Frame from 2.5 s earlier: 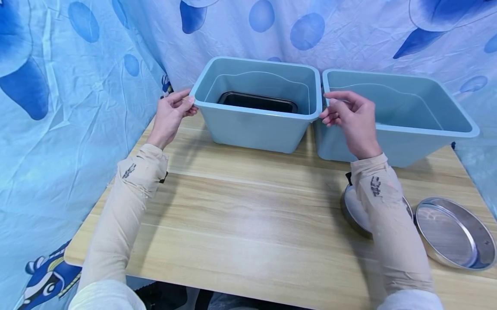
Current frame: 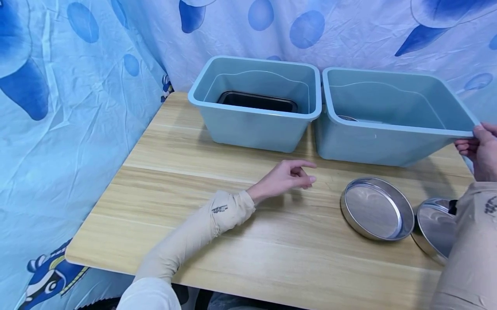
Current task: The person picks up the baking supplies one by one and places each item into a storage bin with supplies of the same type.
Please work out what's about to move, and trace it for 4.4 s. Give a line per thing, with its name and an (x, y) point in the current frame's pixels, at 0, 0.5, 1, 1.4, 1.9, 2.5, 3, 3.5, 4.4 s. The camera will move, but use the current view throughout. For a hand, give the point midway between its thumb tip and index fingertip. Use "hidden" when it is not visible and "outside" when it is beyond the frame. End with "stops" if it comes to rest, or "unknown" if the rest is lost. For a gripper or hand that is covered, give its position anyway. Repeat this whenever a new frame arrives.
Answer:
left hand: (313, 174) (331, 176) (346, 184) (350, 182) (349, 188) stops

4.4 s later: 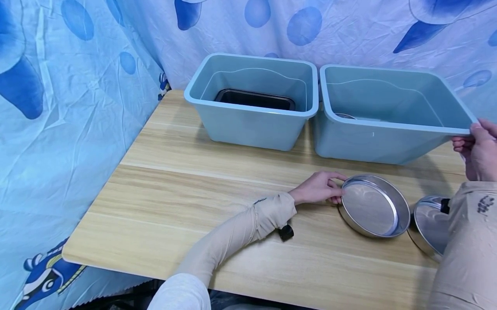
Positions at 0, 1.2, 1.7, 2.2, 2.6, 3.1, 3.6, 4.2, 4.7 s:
round stainless steel sieve: (375, 207) (399, 191) (412, 159) (409, 129) (403, 109) (393, 99) (387, 96) (386, 90) (385, 87)
left hand: (346, 188) (359, 170) (363, 142) (361, 119) (357, 103) (352, 96) (352, 90) (353, 84) (351, 82)

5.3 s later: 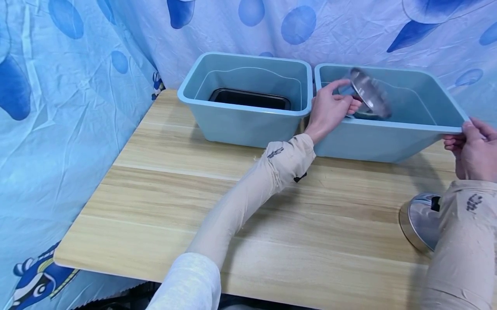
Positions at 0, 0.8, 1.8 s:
round stainless steel sieve: (370, 93) (344, 112) (344, 112)
left hand: (350, 86) (339, 104) unknown

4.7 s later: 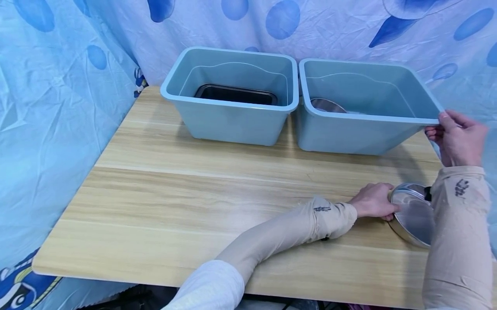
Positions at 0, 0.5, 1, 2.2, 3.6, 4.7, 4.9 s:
round stainless steel sieve: (419, 215) (419, 214) (413, 211) (390, 187) (387, 173) (394, 168) (395, 166)

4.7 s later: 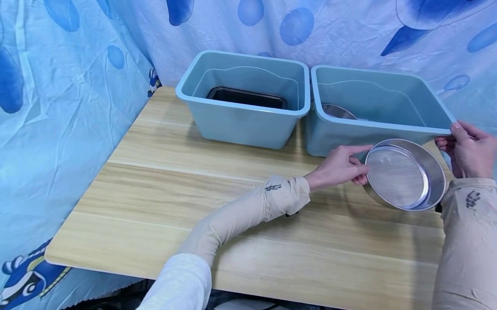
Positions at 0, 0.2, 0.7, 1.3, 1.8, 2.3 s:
round stainless steel sieve: (405, 175) (406, 172) (412, 171) (415, 166) (419, 160) (423, 156)
left hand: (370, 158) (371, 156) (376, 154) (379, 149) (382, 144) (384, 140)

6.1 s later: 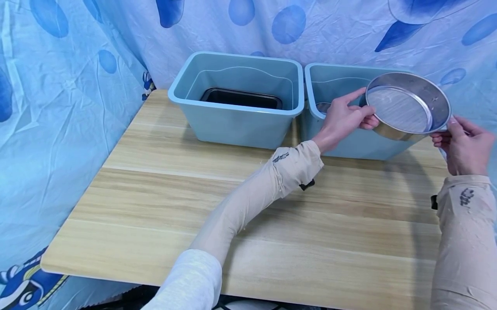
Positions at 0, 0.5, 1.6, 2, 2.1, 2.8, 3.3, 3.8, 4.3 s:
round stainless steel sieve: (408, 106) (406, 104) (400, 97) (400, 95) (399, 95) (394, 92) (391, 89) (379, 102) (368, 113)
left hand: (371, 95) (370, 93) (367, 85) (368, 84) (367, 83) (365, 80) (364, 79) (361, 85) unknown

